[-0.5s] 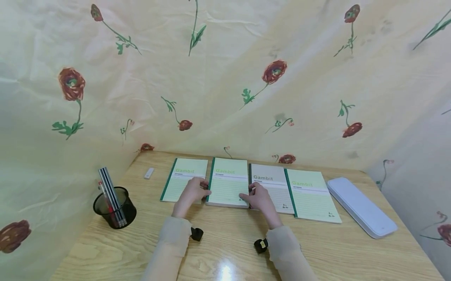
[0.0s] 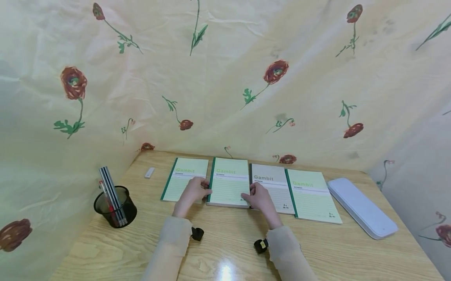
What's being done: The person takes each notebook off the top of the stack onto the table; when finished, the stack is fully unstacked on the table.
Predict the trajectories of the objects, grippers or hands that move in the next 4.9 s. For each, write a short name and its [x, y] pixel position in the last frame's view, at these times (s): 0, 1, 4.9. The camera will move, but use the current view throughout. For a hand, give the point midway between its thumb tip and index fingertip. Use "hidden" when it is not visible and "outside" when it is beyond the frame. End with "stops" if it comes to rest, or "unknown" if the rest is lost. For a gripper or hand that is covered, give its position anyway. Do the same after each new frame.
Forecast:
green Gambit notebook: [230, 182] [236, 183] [331, 258]

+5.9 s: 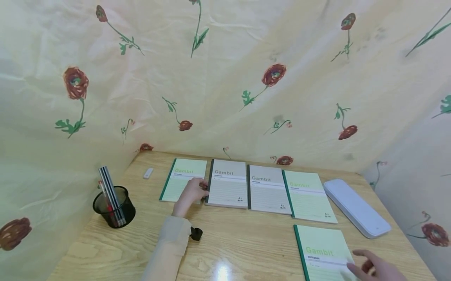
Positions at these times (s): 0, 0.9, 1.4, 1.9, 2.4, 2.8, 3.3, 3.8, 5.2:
right hand: [358, 262] [285, 184] [270, 179] [256, 181] [252, 184] [251, 187] [251, 187] [252, 186] [259, 186]

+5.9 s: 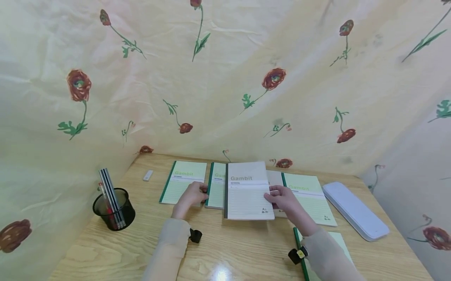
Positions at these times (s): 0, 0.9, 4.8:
grey Gambit notebook: [247, 190] [265, 215] [271, 253]
right hand: [273, 193] [292, 218] unknown

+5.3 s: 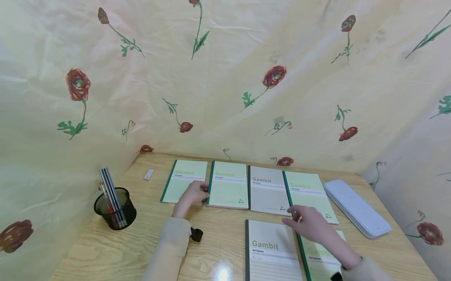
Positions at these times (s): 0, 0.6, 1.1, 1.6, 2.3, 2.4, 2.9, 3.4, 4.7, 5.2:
right hand: [291, 216] [264, 178] [254, 177] [250, 181] [249, 182] [250, 182] [250, 181] [251, 180] [256, 176] [257, 176]

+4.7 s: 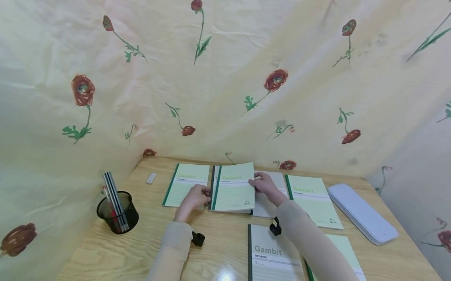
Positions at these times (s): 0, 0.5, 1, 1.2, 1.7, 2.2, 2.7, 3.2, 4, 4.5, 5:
green Gambit notebook: [235, 187] [235, 186] [240, 196] [243, 206] [240, 233] [234, 249] [228, 254] [222, 255] [219, 255] stops
right hand: [258, 179] [260, 179] [266, 189] [269, 197] [267, 221] [260, 239] [253, 246] [249, 249] stops

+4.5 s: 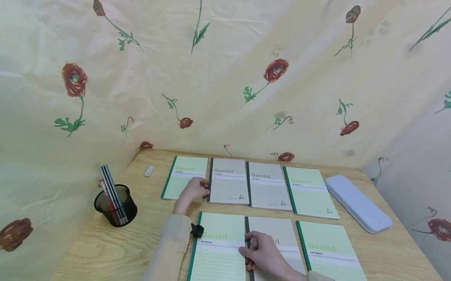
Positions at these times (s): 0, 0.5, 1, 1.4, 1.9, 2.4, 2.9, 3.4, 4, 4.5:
right hand: [247, 244] [247, 241] [248, 244] [254, 223] [257, 191] [253, 185] stops

